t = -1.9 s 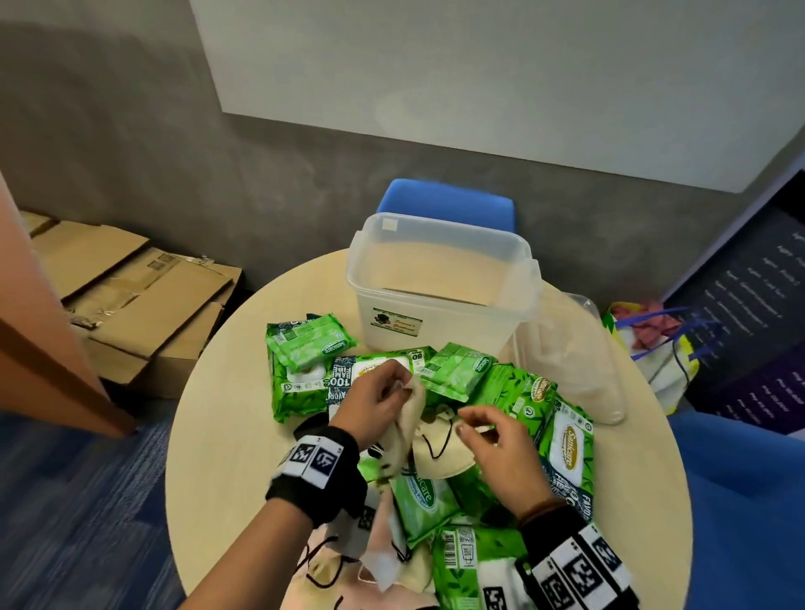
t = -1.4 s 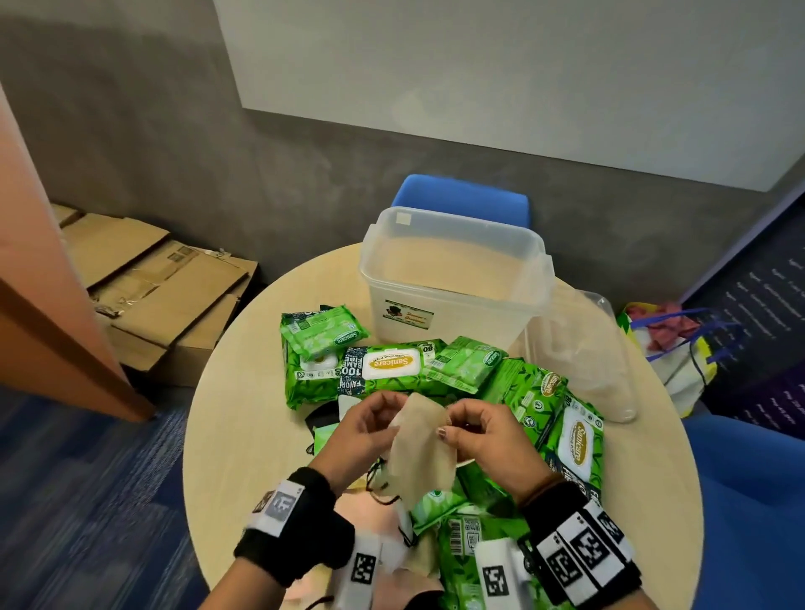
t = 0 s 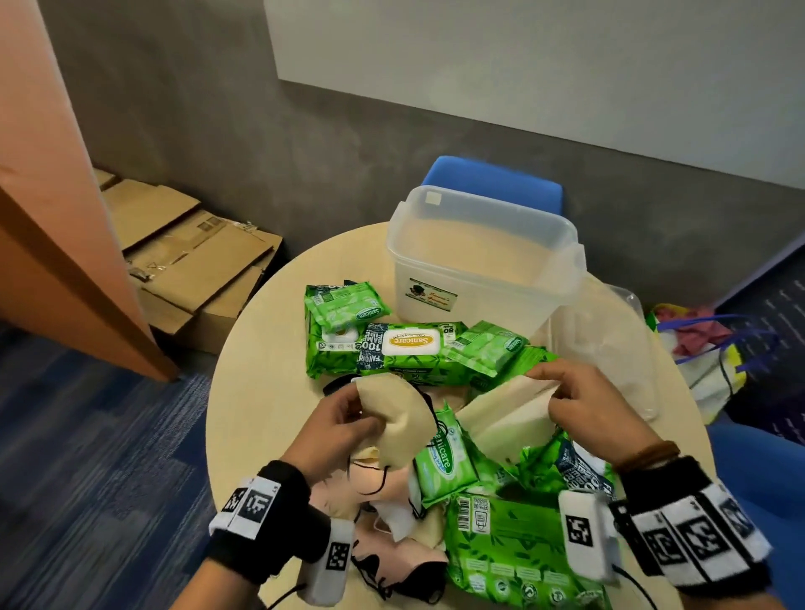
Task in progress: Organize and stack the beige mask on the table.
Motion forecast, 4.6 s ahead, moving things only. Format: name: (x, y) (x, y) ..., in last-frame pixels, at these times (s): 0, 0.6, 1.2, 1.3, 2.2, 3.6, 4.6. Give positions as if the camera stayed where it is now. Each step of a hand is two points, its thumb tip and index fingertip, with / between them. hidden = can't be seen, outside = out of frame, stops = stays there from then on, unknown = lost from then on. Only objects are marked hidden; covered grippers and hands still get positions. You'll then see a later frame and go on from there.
stack of beige masks: (394, 418) (408, 456) (413, 434) (398, 434) (304, 476) (421, 414) (411, 461)
beige mask: (507, 419) (457, 461) hidden hidden hidden hidden hidden
beige mask: (430, 527) (430, 527) (430, 527) (430, 527) hidden (428, 408) hidden
left hand: (383, 426)/(392, 398) (414, 433)/(439, 426) (409, 424)/(416, 399) (394, 425)/(400, 402) (299, 465)/(299, 453) (413, 415)/(416, 395) (406, 440)/(415, 446)
right hand: (548, 406)/(517, 381) (455, 419)/(447, 399) (420, 417)/(419, 403) (409, 417)/(411, 402) (429, 502)/(429, 495) (434, 429)/(440, 407) (432, 447)/(417, 424)

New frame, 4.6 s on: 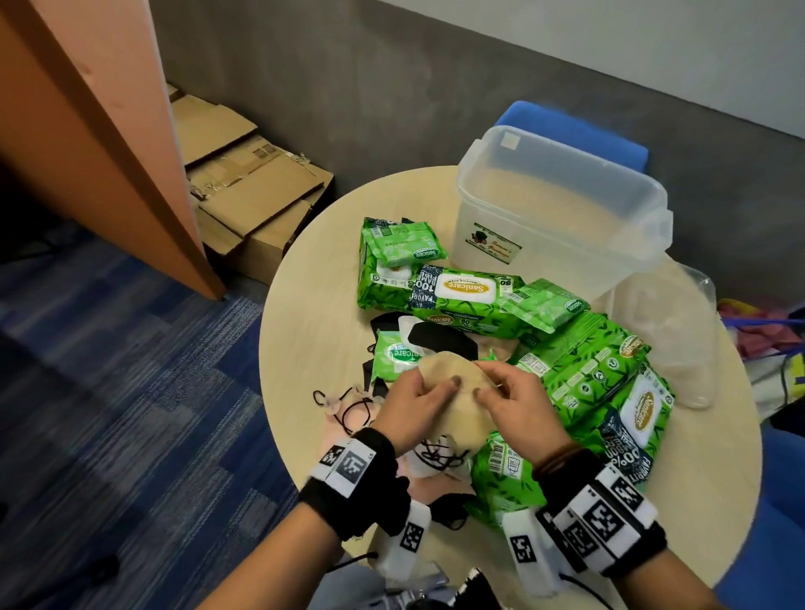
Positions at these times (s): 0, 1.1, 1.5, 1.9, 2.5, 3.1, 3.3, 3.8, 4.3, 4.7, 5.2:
stack of beige masks: (457, 396) (367, 399) (422, 382) (420, 375) (437, 381) (418, 380) (422, 378) (442, 402) (402, 396) (374, 400) (335, 390)
beige mask: hidden (454, 344) (481, 334) (465, 363) (463, 396) hidden hidden hidden hidden hidden hidden
black mask: (443, 340) (443, 340) (443, 340) (443, 340) (443, 340) (443, 340) (443, 340) (443, 340) (437, 341) (419, 344) (508, 374)
white mask: (411, 332) (411, 332) (411, 332) (411, 332) (411, 332) (411, 332) (411, 332) (411, 332) (412, 342) (393, 345) (471, 363)
left hand: (456, 376)/(464, 383) (360, 374)/(369, 389) (422, 356)/(422, 377) (438, 356)/(447, 355) (445, 367)/(447, 360) (384, 321)/(443, 351) (385, 325)/(442, 348) (444, 397)/(447, 388) (399, 382)/(397, 370) (368, 384)/(370, 372) (328, 377)/(337, 370)
right hand: (479, 387)/(465, 364) (470, 338)/(466, 343) (502, 346)/(490, 329) (480, 365)/(474, 346) (496, 365)/(467, 353) (439, 392)/(428, 387) (438, 396)/(425, 393) (452, 419)/(437, 395) (449, 324)/(474, 334) (432, 344)/(447, 342) (507, 393)/(517, 386)

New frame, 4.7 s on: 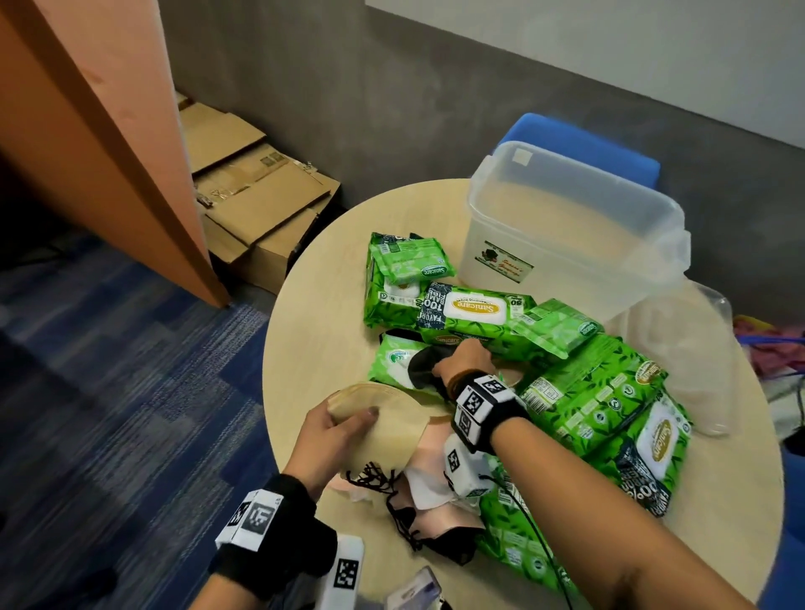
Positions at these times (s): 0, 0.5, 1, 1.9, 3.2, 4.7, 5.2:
stack of beige masks: (381, 428) (341, 416) (335, 422) (371, 390) (440, 393) (307, 434) (430, 446)
beige mask: hidden (421, 405) (421, 405) (493, 359) (449, 393) hidden hidden
beige mask: hidden hidden hidden hidden hidden (440, 398) (496, 402)
black mask: (428, 367) (521, 407) (522, 490) stops
white mask: (400, 367) (482, 392) (469, 431) stops
left hand: (375, 412)/(377, 397) (334, 402)/(342, 395) (328, 407)/(336, 398) (357, 392)/(362, 364) (421, 378)/(441, 369) (301, 420)/(306, 414) (422, 436)/(426, 425)
right hand: (440, 365)/(455, 363) (519, 422)/(529, 415) (483, 395)/(494, 370) (509, 370)/(498, 349) (458, 402)/(457, 335) (469, 394)/(463, 382) (523, 417)/(514, 407)

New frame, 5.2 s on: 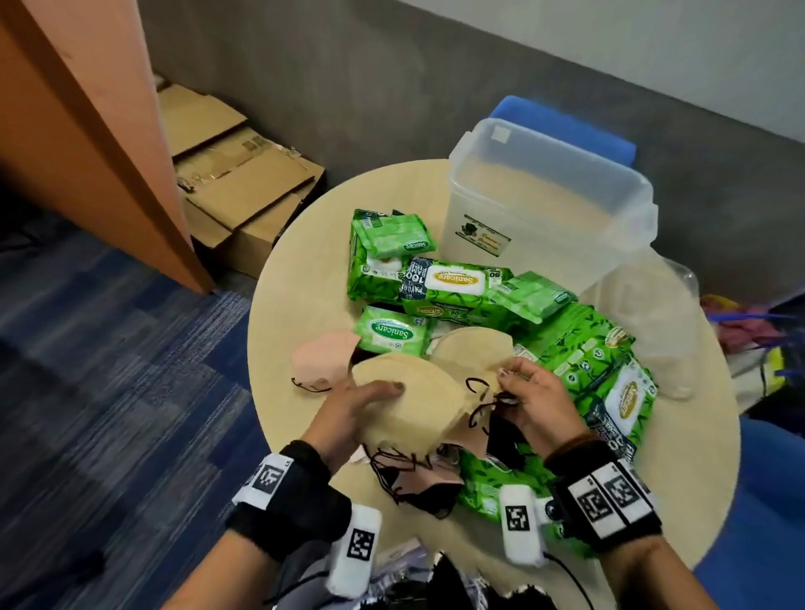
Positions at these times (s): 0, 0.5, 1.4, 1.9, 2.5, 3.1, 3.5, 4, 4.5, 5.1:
stack of beige masks: (410, 400) (444, 407) (455, 383) (388, 367) (429, 371) (386, 324) (283, 379) (263, 395) (379, 333) (403, 321)
beige mask: (474, 362) (486, 367) (491, 341) (518, 349) hidden hidden hidden hidden hidden hidden
beige mask: hidden hidden hidden hidden hidden hidden hidden (389, 364) (456, 297) hidden
left hand: (402, 390)/(407, 383) (449, 397)/(453, 382) (458, 377)/(457, 360) (384, 353)/(390, 344) (385, 315)/(423, 330) (392, 326)/(393, 303) (292, 380)/(289, 363) (265, 391)/(266, 376) (362, 318)/(373, 333) (400, 314)/(405, 302)
right hand: (499, 376)/(491, 366) (481, 377)/(476, 339) (485, 362)/(507, 327) (552, 358)/(549, 309) (456, 365)/(460, 339) (410, 325)/(410, 304) (384, 410)/(361, 397) (406, 347)/(407, 348) (496, 272)/(490, 261) (437, 317)/(444, 301)

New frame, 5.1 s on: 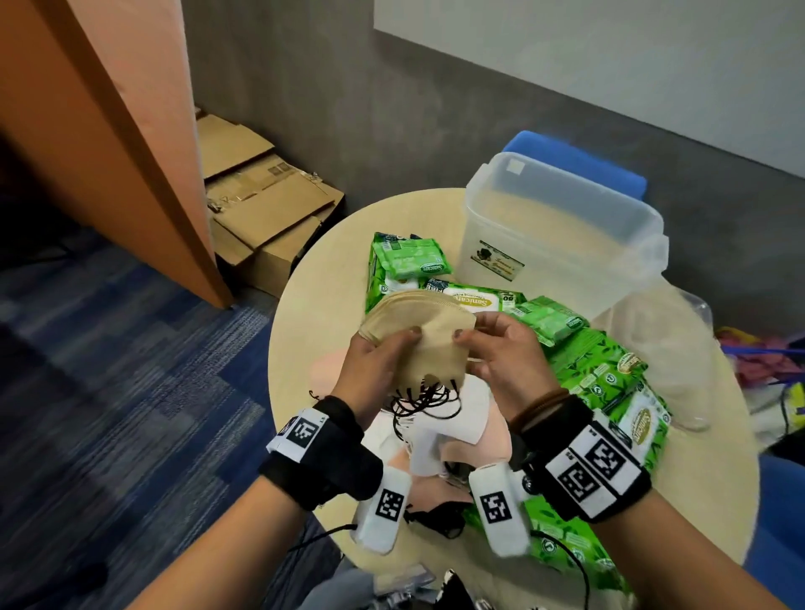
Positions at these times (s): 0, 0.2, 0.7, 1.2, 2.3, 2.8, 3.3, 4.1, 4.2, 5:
stack of beige masks: (421, 337) (422, 338) (363, 322) (313, 357) (392, 364) (436, 379) (438, 384) (439, 359) (438, 357) (427, 334)
beige mask: hidden hidden (425, 383) (422, 385) (537, 336) (461, 356) (450, 374) hidden hidden hidden
left hand: (419, 330)/(424, 319) (425, 332)/(431, 316) (374, 321)/(365, 307) (321, 352)/(317, 340) (385, 349)/(394, 355) (408, 327)/(429, 337) (420, 339)/(439, 340) (427, 342)/(434, 329) (427, 348)/(433, 333) (408, 308)/(432, 320)
right hand: (454, 335)/(461, 319) (449, 341)/(455, 288) (442, 316)/(440, 303) (418, 385)/(430, 379) (560, 338)/(549, 326) (498, 363)/(489, 354) (498, 351)/(478, 364) (477, 351)/(471, 323) (484, 341)/(475, 317) (434, 338)/(452, 342)

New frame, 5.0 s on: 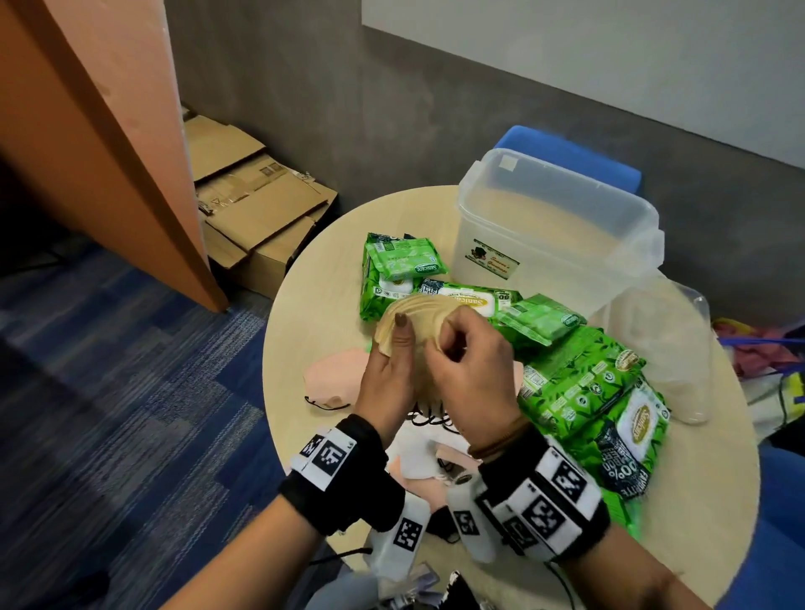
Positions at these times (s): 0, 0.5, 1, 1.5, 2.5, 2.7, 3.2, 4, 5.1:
stack of beige masks: (421, 340) (423, 352) (422, 357) (348, 352) (318, 366) (319, 367) (420, 388) (436, 415) (402, 390)
beige mask: hidden hidden hidden hidden (454, 392) (466, 402) (485, 406) (485, 398) (511, 381)
black mask: hidden hidden hidden hidden (518, 439) (534, 453) (545, 459) stops
white mask: (469, 438) (469, 438) (469, 438) (469, 438) (480, 391) (496, 409) (532, 414) (532, 414) hidden
bunch of pink and black masks: (434, 493) (434, 493) (434, 493) (434, 493) (515, 415) (527, 424) (529, 443) stops
left hand: (401, 314)/(427, 324) (408, 325)/(425, 324) (423, 325)/(427, 323) (355, 339)/(356, 339) (326, 350)/(324, 343) (330, 352)/(327, 344) (435, 375)/(426, 373) (441, 414)/(447, 404) (413, 400)/(417, 371)
right hand: (428, 343)/(446, 348) (475, 347)/(484, 291) (447, 359)/(433, 308) (414, 404)/(424, 364) (564, 416)/(570, 395) (571, 441)/(560, 418) (618, 430)/(582, 395) (549, 373)/(527, 350) (516, 397)/(533, 354)

